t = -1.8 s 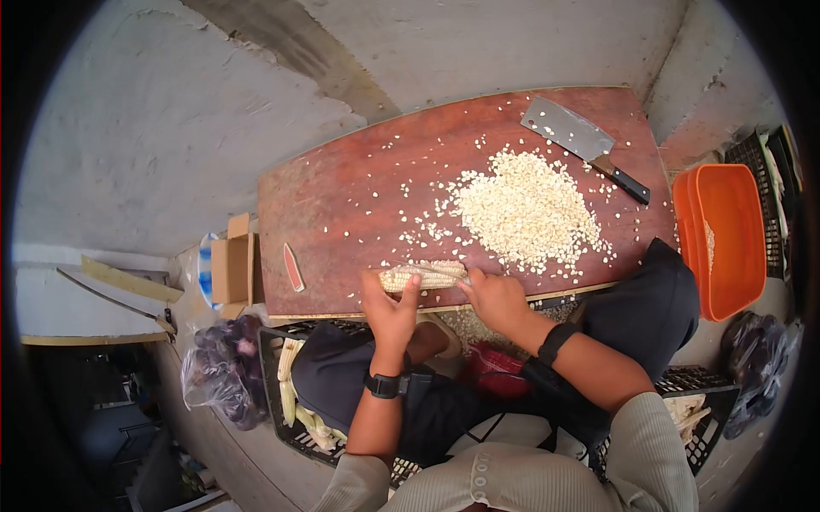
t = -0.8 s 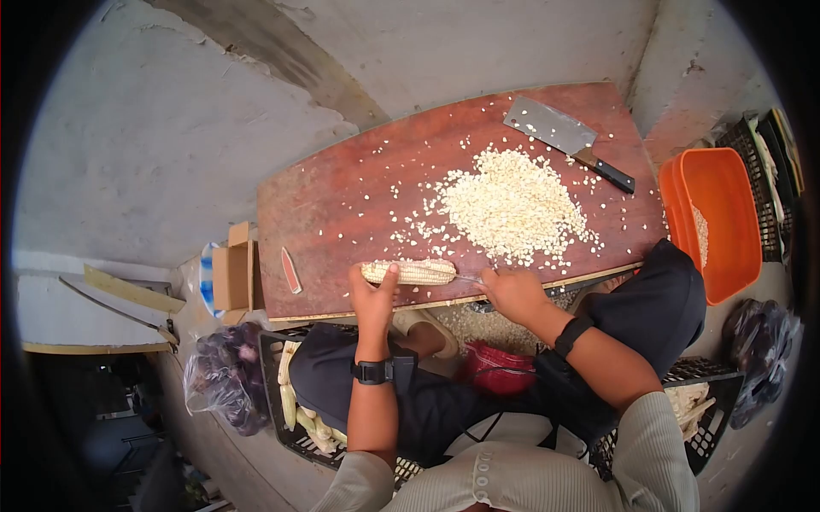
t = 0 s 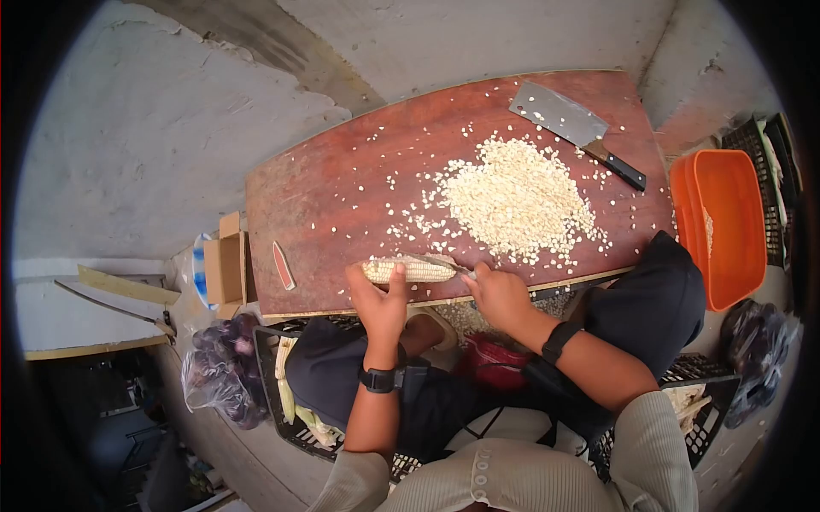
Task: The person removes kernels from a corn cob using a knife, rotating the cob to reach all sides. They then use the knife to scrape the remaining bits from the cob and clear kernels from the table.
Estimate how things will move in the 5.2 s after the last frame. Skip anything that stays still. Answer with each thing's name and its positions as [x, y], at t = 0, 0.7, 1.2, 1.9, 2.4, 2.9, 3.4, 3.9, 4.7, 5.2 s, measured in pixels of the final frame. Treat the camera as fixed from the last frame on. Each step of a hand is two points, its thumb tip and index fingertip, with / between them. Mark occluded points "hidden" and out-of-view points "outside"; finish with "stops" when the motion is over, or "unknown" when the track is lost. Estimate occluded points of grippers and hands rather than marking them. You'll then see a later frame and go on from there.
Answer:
white corn cob: [409, 270] [403, 273] [401, 269] [405, 272] [402, 276] [398, 274] [402, 271] [331, 280] [370, 293] [418, 280]
small paring knife: [448, 265] [460, 276] [460, 273] [446, 257] [450, 261] [461, 268] [452, 250] [430, 265] [441, 237] [430, 280]
left hand: [400, 265]/[373, 265] [384, 268]/[365, 266] [384, 260]/[367, 260] [389, 267]/[366, 270] [380, 270]/[366, 272] [373, 266]/[366, 270] [390, 270]/[364, 273] [308, 291]/[300, 293] [350, 301]/[337, 286] [412, 281]/[395, 262]
right hand: [464, 280]/[481, 280] [471, 289]/[487, 283] [485, 288]/[496, 284] [462, 277]/[479, 283] [464, 282]/[482, 283] [474, 286]/[491, 287] [455, 273]/[470, 294] [451, 289]/[463, 284] [466, 270]/[478, 265] [460, 311]/[468, 297]

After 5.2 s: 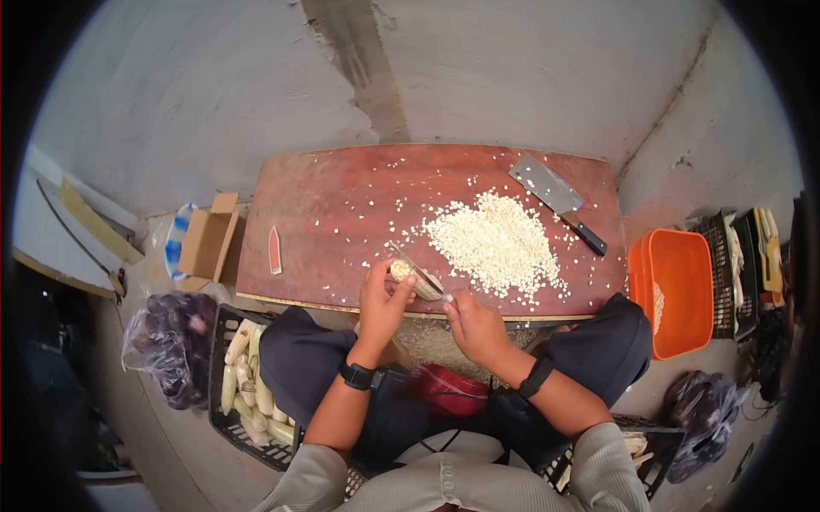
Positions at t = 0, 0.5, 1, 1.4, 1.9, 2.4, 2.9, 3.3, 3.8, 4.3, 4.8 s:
white corn cob: [415, 279] [411, 276] [429, 273] [422, 272] [428, 275] [433, 275] [412, 273] [416, 274] [421, 270] [421, 274] [404, 270]
small paring knife: [427, 279] [432, 299] [430, 281] [429, 287] [425, 281] [430, 260] [429, 289] [430, 288] [425, 279] [423, 265] [435, 288]
left hand: [411, 277]/[398, 261] [395, 269]/[386, 260] [411, 269]/[401, 260] [402, 267]/[393, 258] [410, 269]/[399, 259] [419, 269]/[406, 259] [391, 265]/[382, 260] [401, 266]/[388, 265] [408, 264]/[394, 266] [410, 264]/[396, 268] [390, 260]/[376, 261]
right hand: [447, 308]/[454, 300] [445, 320]/[458, 318] [444, 303]/[459, 304] [444, 309]/[456, 306] [440, 301]/[456, 301] [439, 285]/[447, 294] [440, 308]/[455, 309] [445, 307]/[461, 308] [436, 296]/[451, 299] [433, 288]/[444, 294] [452, 305]/[467, 304]

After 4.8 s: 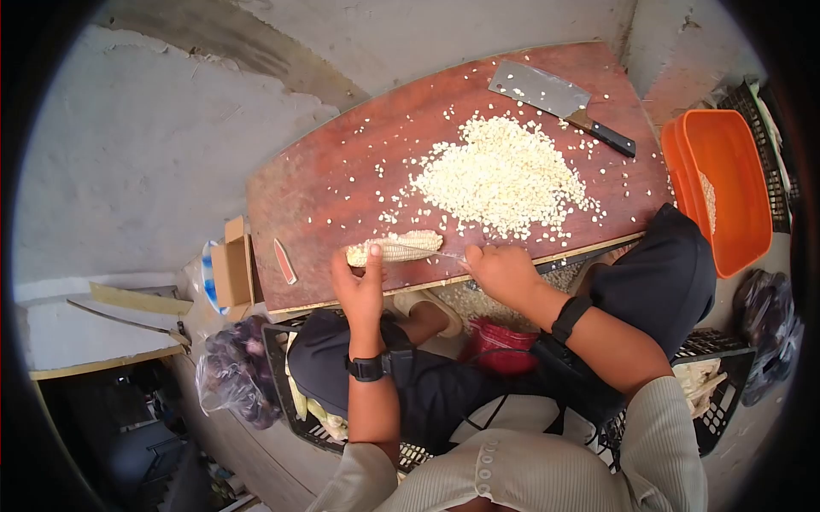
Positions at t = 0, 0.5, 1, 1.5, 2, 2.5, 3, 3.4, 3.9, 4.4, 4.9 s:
small paring knife: [441, 253] [448, 249] [434, 247] [433, 250] [421, 234] [426, 255] [435, 256] [423, 245] [421, 251] [442, 259] [426, 249]
left hand: [373, 246]/[362, 249] [377, 238]/[370, 240] [388, 236]/[374, 232] [391, 245]/[375, 235] [400, 243]/[385, 237] [390, 253]/[376, 251] [391, 253]/[379, 256] [414, 251]/[393, 251] [393, 258]/[383, 260] [376, 255]/[375, 257] [380, 250]/[379, 255]
right hand: [466, 266]/[483, 260] [464, 258]/[480, 252] [464, 259]/[480, 252] [457, 259]/[476, 255] [439, 252]/[456, 254] [447, 270]/[463, 267] [456, 269]/[477, 264] [442, 260]/[458, 257] [442, 266]/[460, 263] [468, 266]/[481, 260] [445, 260]/[464, 260]

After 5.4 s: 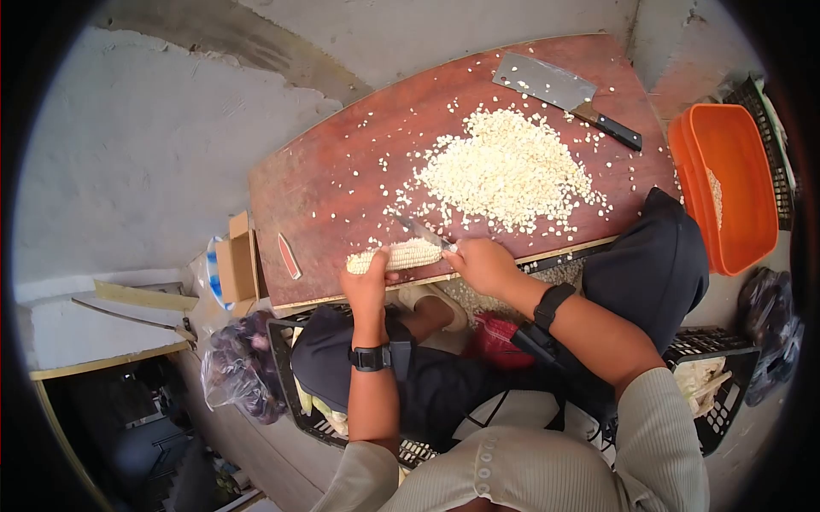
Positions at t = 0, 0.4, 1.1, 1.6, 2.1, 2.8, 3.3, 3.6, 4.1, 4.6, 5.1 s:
white corn cob: [393, 257] [389, 258] [390, 255] [385, 259] [351, 257] [397, 265] [408, 253] stops
small paring knife: [428, 236] [451, 254] [429, 235] [440, 215] [423, 271] [425, 251] [426, 261] [432, 258] [435, 260] [395, 244] [428, 259]
left hand: [381, 247]/[381, 251] [370, 251]/[373, 252] [374, 244]/[377, 248] [365, 257]/[368, 256] [336, 270]/[330, 253] [395, 271]/[383, 251] [403, 261]/[387, 246] [404, 257]/[390, 245] [395, 256]/[381, 249] [390, 256]/[377, 252] [384, 256]/[375, 250]
right hand: [447, 255]/[463, 259] [473, 267]/[491, 264] [456, 253]/[460, 251] [453, 238]/[467, 240] [448, 278]/[460, 273] [458, 270]/[466, 259] [456, 282]/[460, 263] [460, 278]/[461, 258] [458, 277]/[474, 270] [422, 268]/[441, 264] [455, 274]/[472, 267]

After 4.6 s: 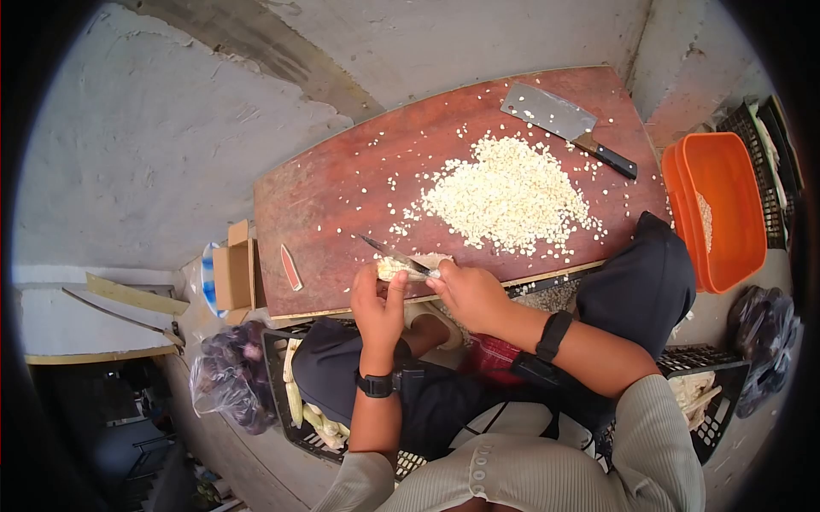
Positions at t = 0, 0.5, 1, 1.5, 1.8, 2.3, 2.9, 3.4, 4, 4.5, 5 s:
small paring knife: [405, 260] [435, 276] [431, 268] [418, 252] [447, 274] [443, 270] [441, 266] [421, 248] [454, 268] [455, 258] [426, 249]
left hand: [401, 271]/[388, 267] [394, 271]/[384, 266] [404, 267]/[390, 264] [406, 268]/[391, 269] [390, 269]/[379, 270] [409, 274]/[388, 268] [410, 262]/[385, 263] [422, 265]/[395, 263] [406, 263]/[388, 264] [407, 257]/[384, 261] [416, 262]/[389, 261]
right hand: [431, 284]/[448, 281] [461, 292]/[477, 285] [456, 283]/[474, 280] [437, 277]/[454, 279] [459, 287]/[476, 279] [470, 282]/[486, 277] [465, 276]/[481, 270] [442, 269]/[456, 266] [473, 280]/[491, 274] [473, 269]/[489, 265] [447, 266]/[461, 262]

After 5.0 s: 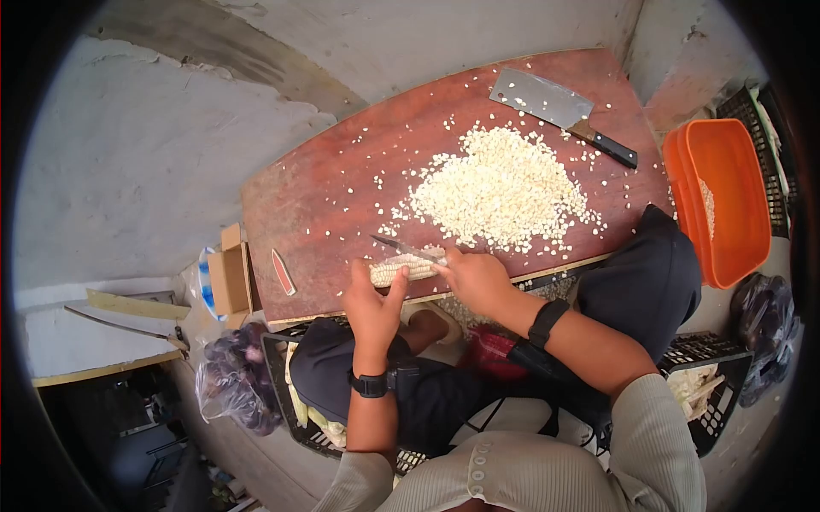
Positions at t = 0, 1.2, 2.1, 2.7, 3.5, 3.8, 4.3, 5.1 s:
white corn cob: [406, 266] [402, 265] [401, 271] [393, 271] [406, 270] [391, 273] stops
small paring knife: [415, 252] [448, 263] [432, 260] [450, 267] [433, 251] [435, 264] [449, 264] [432, 244]
left hand: [404, 269]/[376, 269] [390, 263]/[373, 268] [387, 264]/[372, 268] [376, 265]/[362, 268] [399, 266]/[380, 270] [369, 268]/[359, 270] [368, 264]/[358, 264] [376, 270]/[362, 272]
right hand: [438, 269]/[453, 263] [471, 272]/[489, 268] [451, 277]/[467, 277] [468, 275]/[484, 269] [447, 273]/[463, 280] [455, 284]/[473, 278] [468, 275]/[482, 268] [443, 268]/[456, 277]

